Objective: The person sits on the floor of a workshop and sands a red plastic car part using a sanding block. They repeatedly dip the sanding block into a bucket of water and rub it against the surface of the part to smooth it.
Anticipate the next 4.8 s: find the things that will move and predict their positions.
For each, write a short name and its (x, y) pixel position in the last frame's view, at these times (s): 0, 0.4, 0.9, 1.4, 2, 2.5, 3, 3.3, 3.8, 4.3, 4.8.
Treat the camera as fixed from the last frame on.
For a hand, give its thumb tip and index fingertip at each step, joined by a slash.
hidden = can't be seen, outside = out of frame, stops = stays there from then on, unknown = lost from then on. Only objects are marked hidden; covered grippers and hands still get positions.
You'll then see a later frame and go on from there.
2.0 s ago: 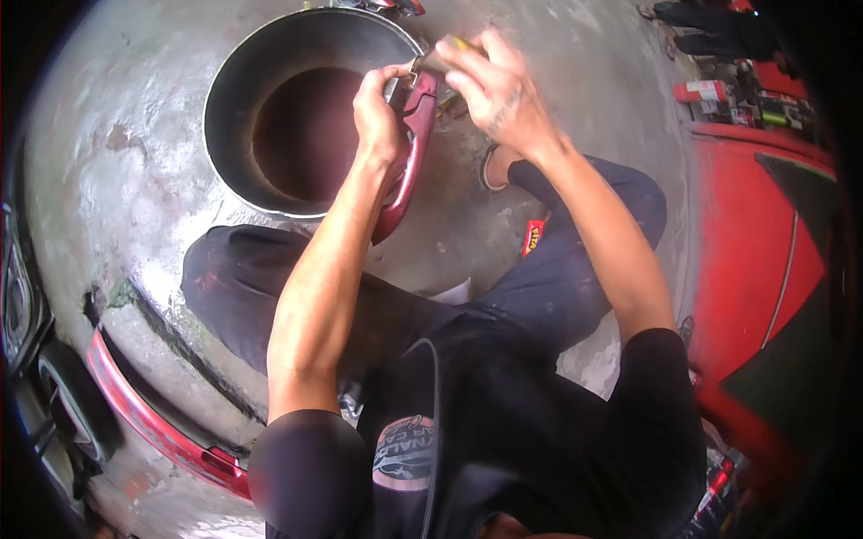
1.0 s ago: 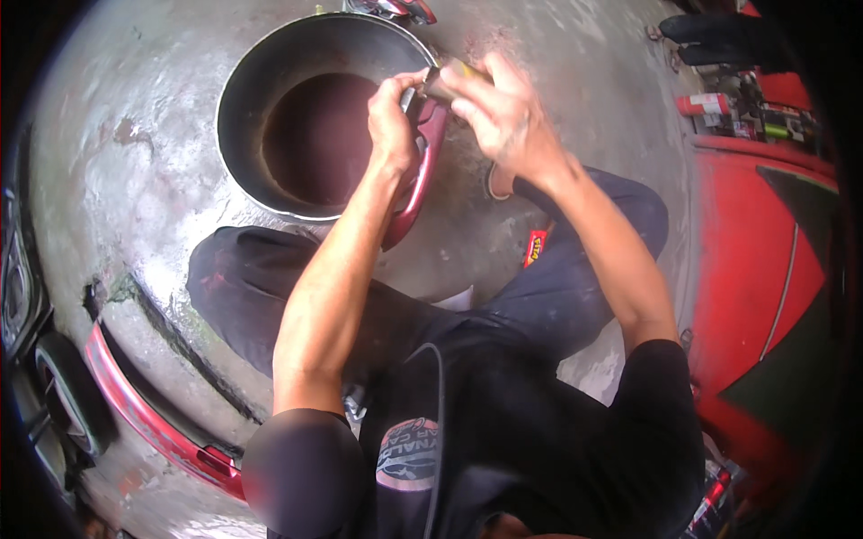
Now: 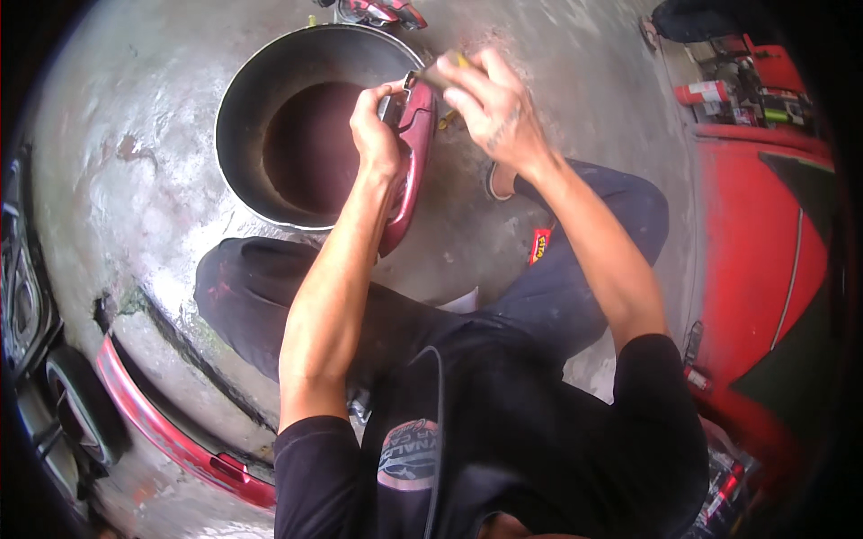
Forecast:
red car door handle: (414, 164) (412, 160) (412, 160) (412, 157) (394, 149) (309, 145) (328, 149) (344, 153) (380, 162) (411, 151) (414, 151)
sanding block with yellow-backed sandpaper: (445, 71) (448, 75) (444, 78) (445, 73) (488, 72) (523, 56) (515, 74) (511, 72) (480, 88) (481, 87) (479, 74)
left hand: (379, 86)/(402, 80) (374, 85)/(398, 81) (372, 87)/(397, 80) (376, 83)/(402, 79) (355, 78)/(392, 75) (290, 70)/(305, 77) (341, 166)/(332, 155) (348, 101)/(352, 114) (365, 88)/(379, 82) (380, 75)/(402, 80) (377, 77)/(400, 82)
right hand: (451, 93)/(443, 66) (447, 96)/(441, 68) (450, 91)/(443, 64) (446, 93)/(440, 66) (484, 80)/(481, 52) (528, 72)/(517, 40) (526, 91)/(515, 68) (514, 87)/(503, 67) (493, 91)/(479, 63) (476, 102)/(476, 68) (481, 95)/(472, 61)

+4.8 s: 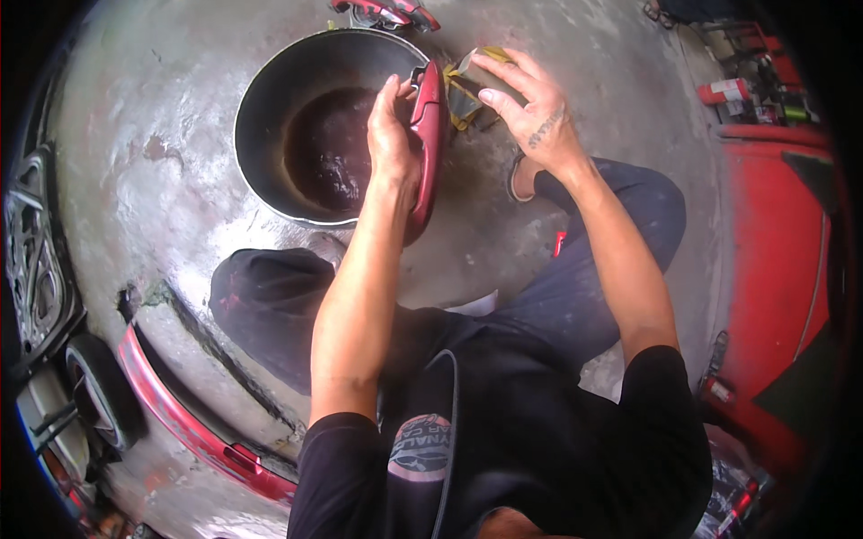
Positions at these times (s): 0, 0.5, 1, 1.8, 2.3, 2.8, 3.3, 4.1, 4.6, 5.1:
red car door handle: (427, 151) (431, 150) (439, 159) (439, 160) (438, 157) (440, 159) (442, 164) (435, 149) (434, 142) (442, 154)
sanding block with yellow-backed sandpaper: (485, 73) (468, 65) (449, 71) (447, 67) (449, 61) (438, 81) (438, 111) (473, 63) (467, 74) (461, 94)
left hand: (389, 79)/(412, 84) (392, 76)/(419, 77) (411, 85)/(433, 88) (411, 86)/(433, 88) (396, 82)/(418, 80) (399, 80)/(417, 86) (397, 81)/(418, 84) (380, 75)/(410, 90) (389, 77)/(408, 91) (400, 77)/(423, 84)
right hand: (488, 93)/(478, 60) (478, 89)/(462, 58) (456, 102)/(434, 82) (462, 90)/(444, 70) (455, 85)/(438, 64) (453, 100)/(430, 88) (449, 123)/(425, 112) (488, 85)/(467, 54) (484, 100)/(466, 69) (477, 121)/(448, 90)

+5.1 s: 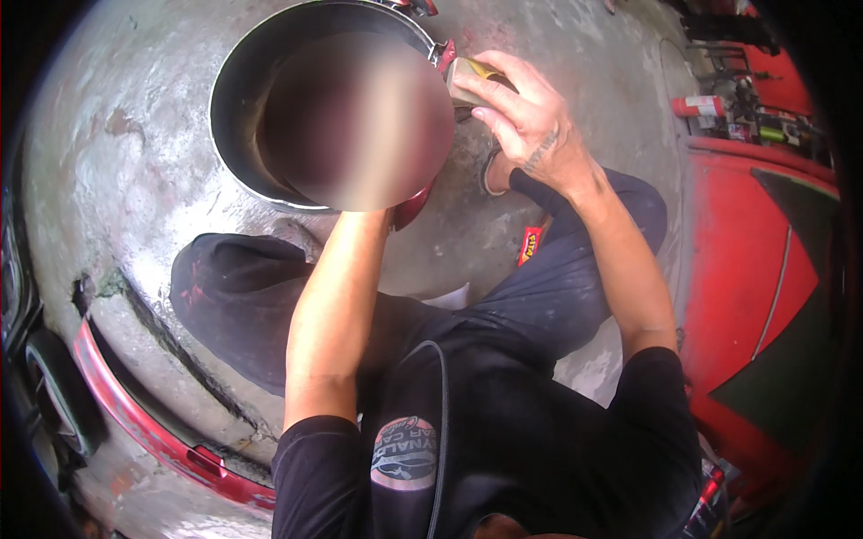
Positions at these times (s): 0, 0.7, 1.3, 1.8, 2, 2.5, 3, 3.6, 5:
sanding block with yellow-backed sandpaper: (471, 81) (464, 72) (465, 70) (466, 61) (463, 52) (452, 51) (447, 48) (454, 53) (438, 63)
right hand: (481, 111)/(460, 76) (471, 95)/(459, 70) (467, 94)/(463, 67) (470, 83)/(463, 56) (468, 76)/(459, 49) (459, 76)/(442, 56) (456, 77)/(439, 59) (453, 80)/(439, 60) (445, 86)/(431, 69)

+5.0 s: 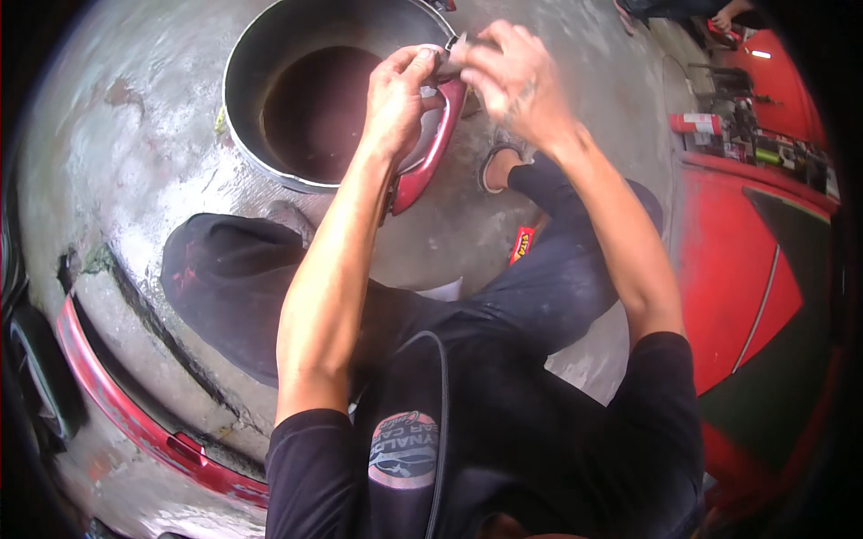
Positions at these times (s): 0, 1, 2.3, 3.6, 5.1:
red car door handle: (441, 132) (437, 130) (440, 136) (420, 131) (426, 136)
left hand: (432, 51)/(444, 49) (430, 52)/(441, 51) (430, 56)/(441, 55) (422, 56)/(426, 64) (425, 57)/(431, 68)
right hand: (467, 78)/(455, 60) (467, 72)/(456, 54) (463, 84)/(453, 66) (461, 70)/(468, 45) (458, 71)/(457, 49)

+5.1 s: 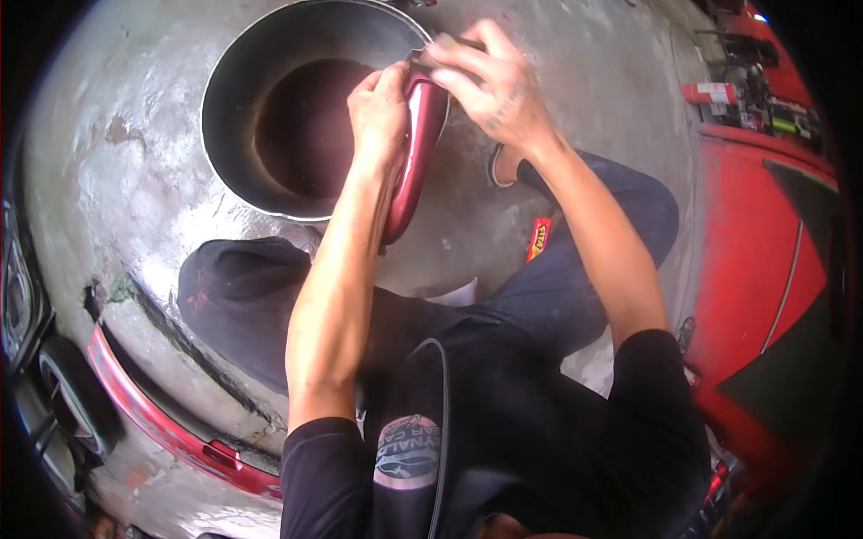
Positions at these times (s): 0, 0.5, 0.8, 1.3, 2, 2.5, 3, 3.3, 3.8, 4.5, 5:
sanding block with yellow-backed sandpaper: (440, 55) (448, 61) (447, 60) (416, 40) (489, 70) (430, 50) (436, 52) (484, 82) (457, 69) (427, 35) (417, 26)
left hand: (402, 66)/(413, 75) (396, 63)/(412, 74) (379, 56)/(410, 80) (386, 58)/(407, 74) (384, 61)/(407, 82) (388, 61)/(414, 84) (386, 60)/(409, 79) (387, 61)/(412, 85) (385, 64)/(410, 85) (369, 63)/(396, 79) (368, 66)/(394, 82)
right hand: (436, 78)/(431, 55) (440, 78)/(432, 55) (439, 80)/(433, 59) (424, 69)/(413, 47) (476, 91)/(471, 64) (435, 76)/(423, 53) (432, 76)/(420, 54) (482, 97)/(473, 74) (445, 80)/(441, 58) (420, 59)/(420, 33) (421, 55)/(416, 34)

